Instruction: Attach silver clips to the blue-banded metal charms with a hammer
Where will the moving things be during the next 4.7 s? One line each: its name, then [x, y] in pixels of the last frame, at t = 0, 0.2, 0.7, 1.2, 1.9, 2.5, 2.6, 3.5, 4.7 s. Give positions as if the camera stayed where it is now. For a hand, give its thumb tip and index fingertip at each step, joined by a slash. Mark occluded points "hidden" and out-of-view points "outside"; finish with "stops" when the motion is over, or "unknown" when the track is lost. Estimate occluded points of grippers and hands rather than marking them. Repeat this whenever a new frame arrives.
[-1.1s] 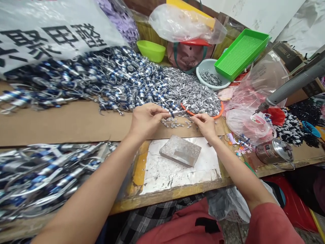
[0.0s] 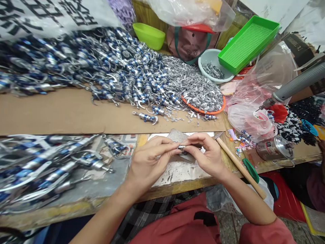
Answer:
wooden-handled hammer: [237, 163] [237, 163] [237, 163] [237, 163] [237, 163] [231, 156] [230, 154] [232, 161] [232, 161]
blue-banded metal charm: [181, 149] [183, 154] [185, 162] [185, 164] [183, 163] [184, 163] [184, 163] [185, 161] [184, 158]
left hand: [175, 149]/[183, 147] [177, 150]/[179, 152] [181, 161]/[183, 157] [185, 162]/[172, 142] [182, 161]/[166, 137] [182, 160]/[165, 138] [182, 161]/[165, 138] [181, 162]/[176, 161] [175, 157]/[178, 156]
right hand: [184, 149]/[187, 140] [193, 160]/[182, 161] [187, 168]/[182, 161] [200, 124]/[196, 127] [180, 157]/[180, 160] [225, 151]/[225, 147] [223, 153]/[222, 146] [220, 147]/[217, 141] [184, 169]/[182, 156]

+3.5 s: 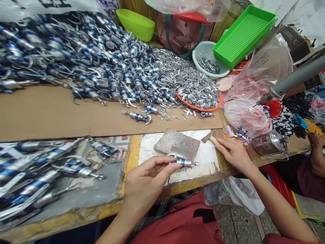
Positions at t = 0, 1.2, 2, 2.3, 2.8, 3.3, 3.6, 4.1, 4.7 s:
wooden-handled hammer: [230, 157] [230, 159] [230, 159] [230, 159] [230, 159] [230, 159] [230, 159] [228, 157] [222, 164]
left hand: [178, 162]/[173, 161] [172, 157]/[175, 156] [185, 168]/[176, 147] [184, 163]/[170, 149] [183, 163]/[166, 152] [182, 161]/[163, 152] stops
right hand: [217, 144]/[214, 138] [182, 171]/[179, 157] [190, 170]/[185, 167] [182, 118]/[175, 120] [190, 148]/[186, 149] [187, 153]/[178, 155] [180, 154]/[168, 150] [220, 150]/[220, 143] [221, 168]/[204, 156]

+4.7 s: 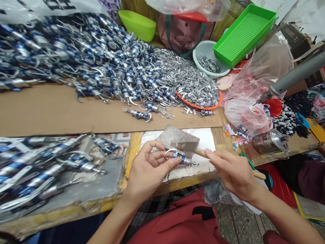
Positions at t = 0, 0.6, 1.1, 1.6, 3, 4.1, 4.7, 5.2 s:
wooden-handled hammer: [221, 160] [226, 148] [230, 155] [230, 155] [230, 155] [224, 147] [219, 162] [229, 148]
blue-banded metal charm: [181, 158] [181, 158] [183, 156] [176, 151] [182, 159] [181, 156] [180, 158] [141, 146]
left hand: [181, 157]/[163, 149] [177, 158]/[177, 156] [176, 155]/[179, 155] [178, 156]/[179, 143] [182, 161]/[171, 144] [180, 159]/[169, 143] [181, 159]/[166, 142] unknown
right hand: [221, 165]/[203, 152] [210, 133]/[206, 128] [181, 115]/[175, 115] [182, 153]/[179, 155] [175, 114]/[170, 116] [211, 138]/[207, 131] [222, 164]/[204, 151] [221, 145]/[220, 134]

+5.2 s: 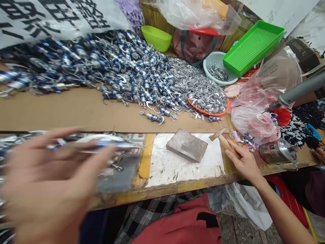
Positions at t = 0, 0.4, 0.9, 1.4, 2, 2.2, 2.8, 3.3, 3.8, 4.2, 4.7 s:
wooden-handled hammer: [236, 155] [228, 151] [235, 159] [235, 159] [235, 159] [235, 159] [235, 159] [235, 159] [235, 159] [232, 157] [222, 164]
blue-banded metal charm: [157, 148] [129, 137] [93, 122] stops
blue-banded metal charm: [153, 117] [153, 117] [166, 120] [186, 156] [191, 159] [191, 161] stops
right hand: [227, 152]/[226, 140] [212, 135]/[206, 131] [197, 117]/[190, 116] [188, 155]/[196, 141] [193, 172]/[190, 165] [196, 175]/[185, 173] [196, 162]/[191, 158] [202, 122]/[194, 120] [185, 155]/[177, 157] [223, 151]/[225, 141] [222, 169]/[208, 155]

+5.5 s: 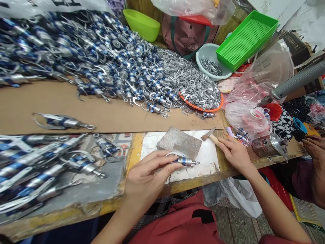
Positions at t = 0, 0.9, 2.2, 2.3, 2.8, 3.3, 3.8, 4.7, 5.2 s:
wooden-handled hammer: [229, 155] [232, 161] stops
blue-banded metal charm: [183, 161] [184, 156] [178, 153] [185, 154] [186, 159] [187, 165] [183, 163] stops
left hand: [179, 160]/[179, 159] [178, 156]/[183, 155] [177, 155]/[180, 151] [177, 154]/[179, 153] [182, 163]/[183, 163] [183, 164]/[184, 165] [185, 167]/[172, 144] [181, 159]/[163, 138] [182, 160]/[164, 138]
right hand: [219, 142]/[215, 136] [185, 112]/[181, 114] [180, 152]/[180, 143] [181, 159]/[182, 147] [194, 163]/[187, 162] [197, 165]/[188, 167] [190, 164]/[188, 160] [191, 115]/[186, 113] [196, 151]/[183, 156]

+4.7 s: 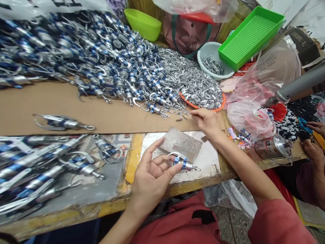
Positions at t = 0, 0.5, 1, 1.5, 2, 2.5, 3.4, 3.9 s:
wooden-handled hammer: [232, 163] [232, 163] [232, 163] [232, 163] [230, 159] [221, 168] [235, 164] [235, 164]
blue-banded metal charm: [183, 163] [183, 163] [182, 163] [181, 162] [183, 164] [183, 164] [186, 164] [178, 157]
left hand: [181, 162]/[163, 140] [181, 163]/[164, 139] [182, 163]/[164, 139] [181, 164]/[164, 140] [181, 163]/[165, 140] [182, 163]/[163, 140] [181, 164]/[185, 161] [180, 161]/[183, 149]
right hand: [192, 116]/[187, 114] [196, 154]/[183, 159] [185, 158]/[182, 160] [181, 155]/[181, 158] [220, 152]/[221, 144] [221, 170]/[202, 157] [178, 124]/[176, 127] [183, 157]/[177, 158]

